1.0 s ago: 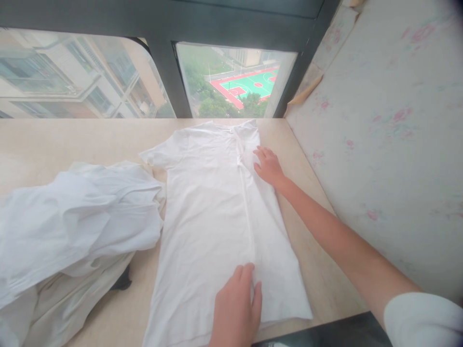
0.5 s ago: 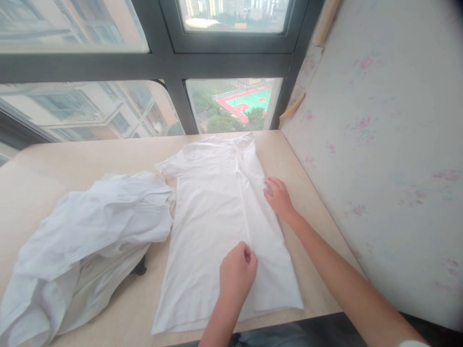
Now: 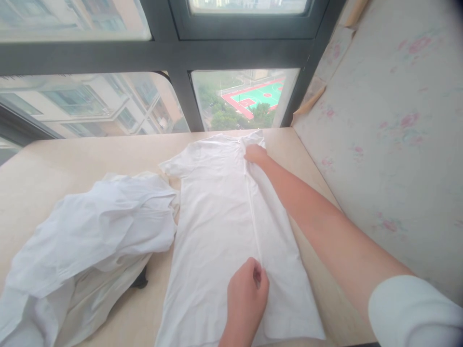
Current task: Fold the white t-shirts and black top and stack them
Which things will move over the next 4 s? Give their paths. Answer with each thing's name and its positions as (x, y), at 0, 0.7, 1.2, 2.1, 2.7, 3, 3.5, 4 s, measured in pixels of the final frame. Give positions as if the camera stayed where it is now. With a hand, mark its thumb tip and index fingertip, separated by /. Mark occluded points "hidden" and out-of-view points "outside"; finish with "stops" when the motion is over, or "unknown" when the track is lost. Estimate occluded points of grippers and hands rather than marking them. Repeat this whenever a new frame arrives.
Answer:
left hand: (259, 272)/(259, 281) (259, 279)/(258, 284) (270, 317)/(261, 296) (263, 277)/(264, 263) (266, 250)/(269, 234) (261, 247)/(263, 232) (258, 246)/(262, 231) (260, 250)/(251, 228)

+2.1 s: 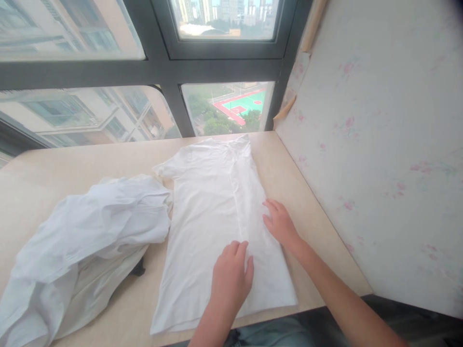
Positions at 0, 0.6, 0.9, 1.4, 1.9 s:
left hand: (247, 257)/(249, 246) (252, 237)/(254, 223) (247, 234)/(249, 221) (245, 234)/(248, 221) (246, 237)/(238, 219)
right hand: (265, 213)/(262, 203) (245, 169)/(248, 159) (255, 161)/(256, 158) (252, 159)/(253, 162) (250, 154)/(252, 150)

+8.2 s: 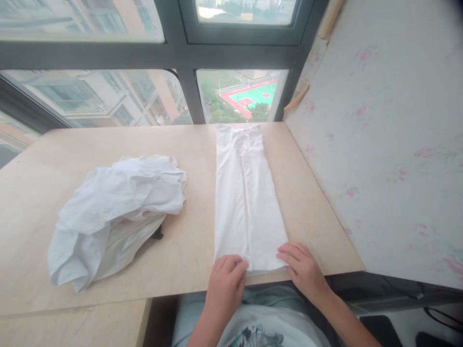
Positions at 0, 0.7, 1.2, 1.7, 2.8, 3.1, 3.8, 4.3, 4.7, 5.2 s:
white t-shirt: (245, 188) (246, 189) (247, 189) (247, 191) (246, 208) (246, 207) (248, 204) (249, 202) (247, 196) (246, 196)
left hand: (240, 270)/(248, 267) (244, 269)/(251, 265) (246, 274)/(254, 269) (233, 286)/(237, 270) (221, 291)/(230, 281) (224, 297)/(228, 281) unknown
right hand: (292, 259)/(277, 257) (270, 272)/(261, 266) (264, 270)/(255, 270) (276, 282)/(271, 267) (252, 163)/(250, 156) (251, 166)/(250, 157) (249, 148)/(244, 142) (248, 135)/(243, 134) (245, 135)/(244, 136) (245, 132)/(246, 135)

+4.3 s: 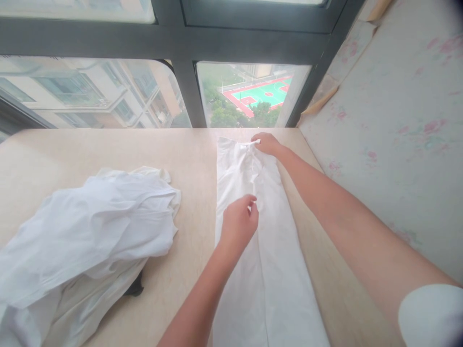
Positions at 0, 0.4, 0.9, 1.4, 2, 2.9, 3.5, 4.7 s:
left hand: (253, 209)/(257, 206) (252, 176)/(253, 179) (248, 181)/(247, 183) (272, 186)/(267, 174) (266, 193)/(260, 178) (254, 195)/(245, 176) stops
right hand: (258, 145)/(252, 143) (254, 144)/(252, 146) (255, 141)/(255, 143) (257, 157)/(253, 151) (249, 141)/(248, 143) (235, 144)/(233, 141) (222, 163)/(214, 160) unknown

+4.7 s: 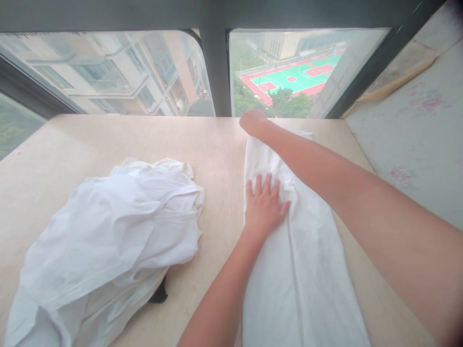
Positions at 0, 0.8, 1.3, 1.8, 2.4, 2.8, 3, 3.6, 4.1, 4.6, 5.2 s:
white t-shirt: (291, 229) (290, 230) (290, 232) (286, 230) (290, 240) (291, 249) (294, 257) (299, 264) (296, 253) stops

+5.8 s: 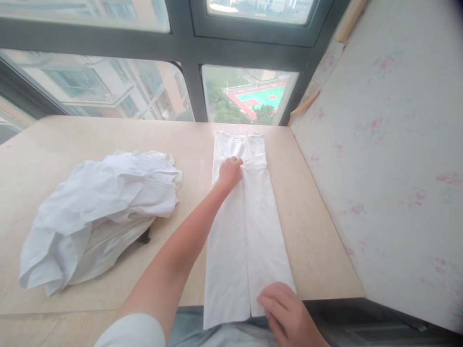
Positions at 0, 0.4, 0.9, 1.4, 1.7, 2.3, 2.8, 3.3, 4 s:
white t-shirt: (245, 209) (244, 210) (244, 211) (245, 216) (246, 235) (252, 214) (246, 190) (247, 193) (244, 186)
left hand: (238, 169)/(243, 166) (256, 202)/(256, 190) (231, 325)/(226, 298) (205, 324)/(220, 311) outside (213, 189)/(213, 186) (210, 180)/(210, 176) (223, 157)/(219, 153) (217, 154)/(213, 148)
right hand: (272, 308)/(258, 303) (268, 274)/(264, 252) (283, 313)/(275, 294) (300, 306)/(283, 303) outside (299, 185)/(294, 178) (281, 173)/(280, 172) (266, 162)/(268, 161) (265, 154)/(267, 147)

